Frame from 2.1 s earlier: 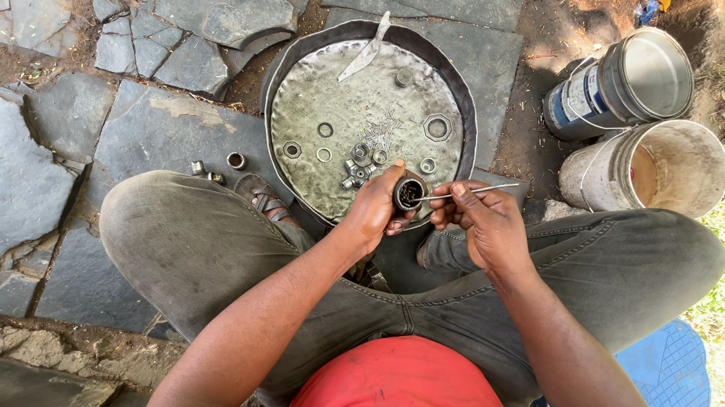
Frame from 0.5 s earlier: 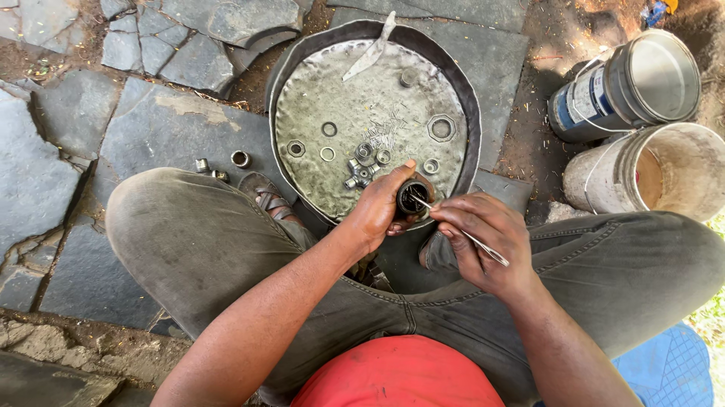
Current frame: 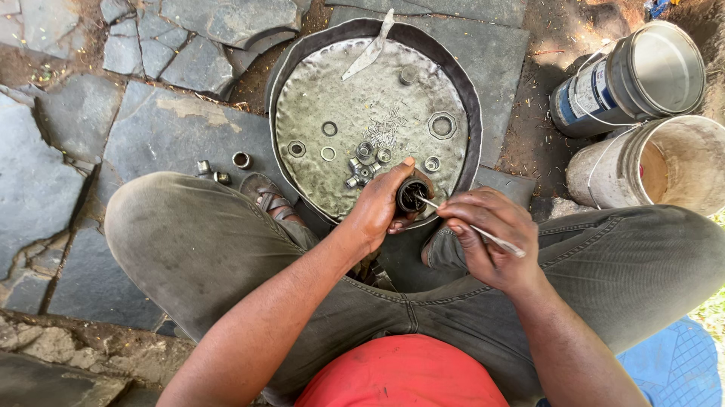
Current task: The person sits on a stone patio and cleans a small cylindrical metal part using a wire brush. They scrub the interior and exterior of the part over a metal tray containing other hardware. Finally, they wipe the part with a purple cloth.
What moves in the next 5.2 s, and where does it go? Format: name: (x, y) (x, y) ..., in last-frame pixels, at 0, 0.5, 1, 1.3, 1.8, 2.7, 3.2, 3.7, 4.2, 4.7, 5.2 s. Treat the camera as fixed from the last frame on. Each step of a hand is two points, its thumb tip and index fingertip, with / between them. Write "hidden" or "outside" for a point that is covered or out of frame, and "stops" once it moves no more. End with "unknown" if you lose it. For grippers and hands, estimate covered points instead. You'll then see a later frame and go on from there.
small cylindrical metal cup: (412, 196) (416, 202) (422, 205) (425, 216) (407, 202) (397, 239) (382, 234) (386, 236) (389, 236) (396, 241) (397, 247)
thin metal pick tool: (469, 225) (473, 223) (484, 197) (467, 178) (464, 197) (448, 262) (426, 280) (455, 260) (451, 256) (452, 237) (457, 230)
left hand: (408, 161)/(426, 192) (410, 164)/(431, 198) (412, 169)/(431, 196) (426, 181)/(431, 209) (401, 164)/(418, 201) (382, 204)/(410, 237) (366, 202)/(393, 227) (371, 205)/(398, 227) (374, 205)/(401, 226) (384, 210)/(404, 234) (389, 214)/(410, 241)
right hand: (444, 221)/(444, 209) (446, 223)/(444, 209) (461, 194)/(456, 190) (451, 186)/(446, 195) (450, 198)/(432, 203) (434, 264)/(423, 258) (411, 279)/(399, 265) (446, 252)/(435, 250) (437, 256)/(426, 249) (450, 232)/(427, 238) (449, 229)/(438, 232)

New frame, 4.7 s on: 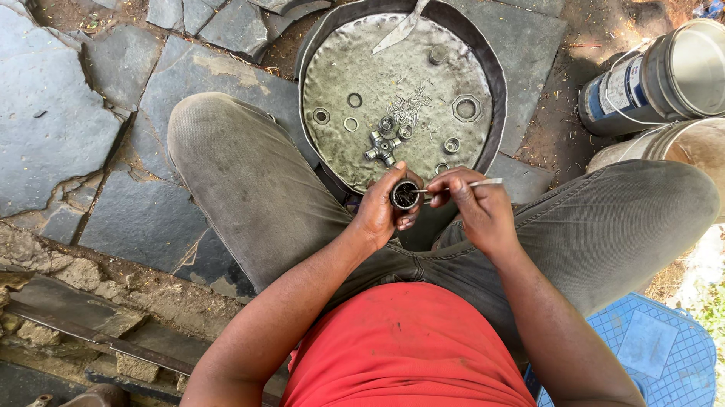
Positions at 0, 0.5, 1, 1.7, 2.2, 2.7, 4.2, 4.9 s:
small cylindrical metal cup: (406, 194) (406, 197) (405, 198) (405, 200) (405, 201) (391, 188) (397, 192) (405, 199)
thin metal pick tool: (457, 187) (461, 185) (454, 204) (453, 218) (448, 227) (407, 235) (439, 220) (459, 197)
left hand: (398, 164)/(414, 189) (401, 166)/(418, 194) (400, 167)/(417, 193) (402, 167)/(417, 198) (402, 167)/(419, 199) (379, 159)/(402, 183) (388, 162)/(408, 185) (400, 167)/(417, 195)
right hand: (455, 179)/(433, 189) (454, 183)/(445, 186) (435, 208)/(433, 199) (428, 219)/(432, 211) (423, 227)/(426, 218) (403, 243)/(391, 216) (414, 218)/(415, 204) (439, 189)/(434, 194)

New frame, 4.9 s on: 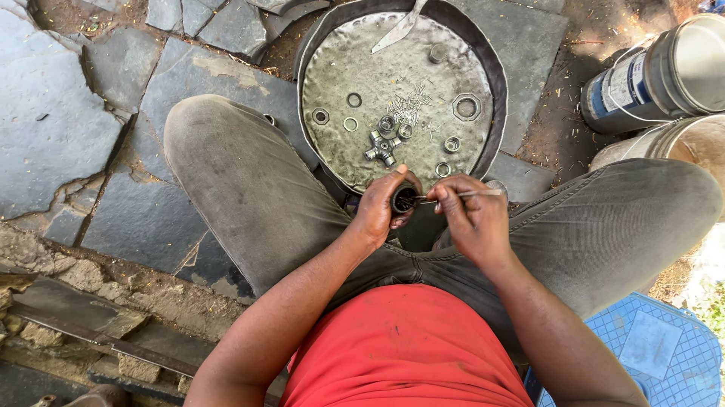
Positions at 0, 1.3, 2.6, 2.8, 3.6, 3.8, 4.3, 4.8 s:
small cylindrical metal cup: (404, 198) (410, 199) (398, 192) (396, 191) (400, 193) (400, 194) (406, 200) (417, 214)
thin metal pick tool: (458, 194) (456, 205) (445, 218) (450, 217) (452, 192) (451, 206) (450, 209) (460, 185)
left hand: (399, 166)/(416, 193) (405, 169)/(417, 188) (384, 161)/(408, 182) (384, 162)/(407, 182) (389, 161)/(411, 186) (390, 161)/(413, 186) (400, 166)/(420, 192) (417, 183)/(422, 211)
right hand: (438, 187)/(432, 193) (437, 205)/(440, 200) (421, 212)/(420, 204) (426, 212)/(425, 203) (442, 187)/(430, 191) (431, 203)/(429, 195) (423, 207)/(421, 196) (455, 179)/(440, 191)

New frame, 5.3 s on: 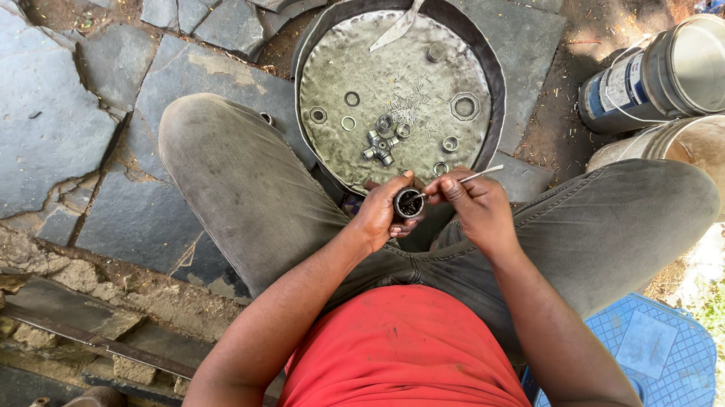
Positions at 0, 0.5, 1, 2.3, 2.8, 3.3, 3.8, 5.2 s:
small cylindrical metal cup: (409, 202) (405, 201) (402, 196) (395, 185) stops
thin metal pick tool: (458, 182) (461, 182) (449, 206) (439, 209) (458, 198) (452, 204) (441, 215) (430, 221)
left hand: (408, 171)/(421, 201) (402, 169)/(420, 195) (398, 166)/(415, 189) (379, 156)/(403, 173) (384, 158)/(406, 178) stops
right hand: (442, 180)/(429, 188) (450, 179)/(434, 190) (424, 210)/(421, 203) (417, 202)/(416, 189) (439, 194)/(433, 193) (429, 200)/(425, 194) (414, 210)/(413, 198) (407, 216)/(405, 201)

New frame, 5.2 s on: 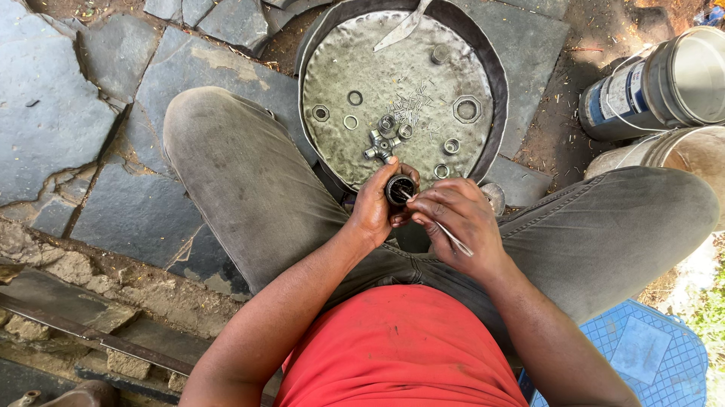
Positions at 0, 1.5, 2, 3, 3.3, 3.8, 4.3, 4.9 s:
small cylindrical metal cup: (400, 190) (417, 207) (402, 189) stops
thin metal pick tool: (437, 224) (461, 187) (456, 202) (454, 195) (454, 207) (452, 218) stops
left hand: (389, 158)/(412, 182) (413, 176)/(422, 202) (394, 157)/(415, 183) (393, 158)/(412, 183) (398, 161)/(417, 186) stops
right hand: (414, 218)/(412, 203) (441, 185)/(432, 197) (434, 198)/(427, 192) (435, 194)/(424, 192) (433, 205)/(426, 200) (420, 214)/(421, 205) stops

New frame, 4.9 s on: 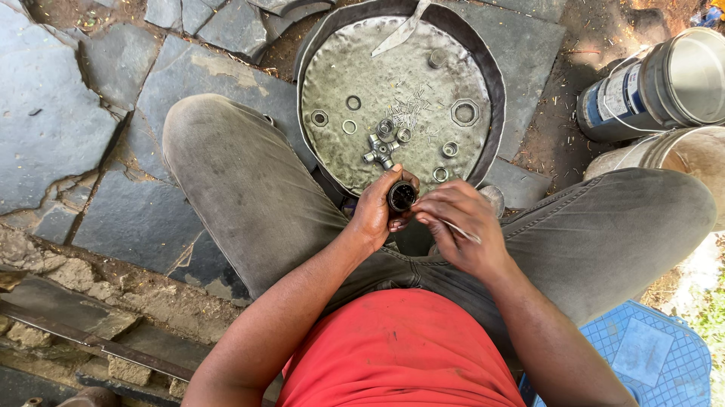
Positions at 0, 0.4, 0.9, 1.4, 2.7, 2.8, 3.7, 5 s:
small cylindrical metal cup: (402, 196) (402, 197) (402, 196) (400, 198) (404, 205) (403, 203) (402, 149) (423, 158)
thin metal pick tool: (445, 223) (447, 226) (446, 218) (445, 217) (449, 214) (454, 207) (531, 144) (465, 160)
left hand: (394, 165)/(414, 188) (392, 166)/(413, 188) (393, 166)/(412, 188) (392, 164)/(412, 189) (400, 169)/(417, 199) (399, 169)/(418, 196) (381, 114)/(414, 147) (404, 139)/(424, 143)
right hand: (417, 218)/(417, 205) (416, 217)/(416, 209) (419, 212)/(419, 201) (417, 214)/(415, 204) (421, 215)/(419, 202) (426, 207)/(433, 194) (523, 142)/(507, 133) (461, 158)/(448, 134)

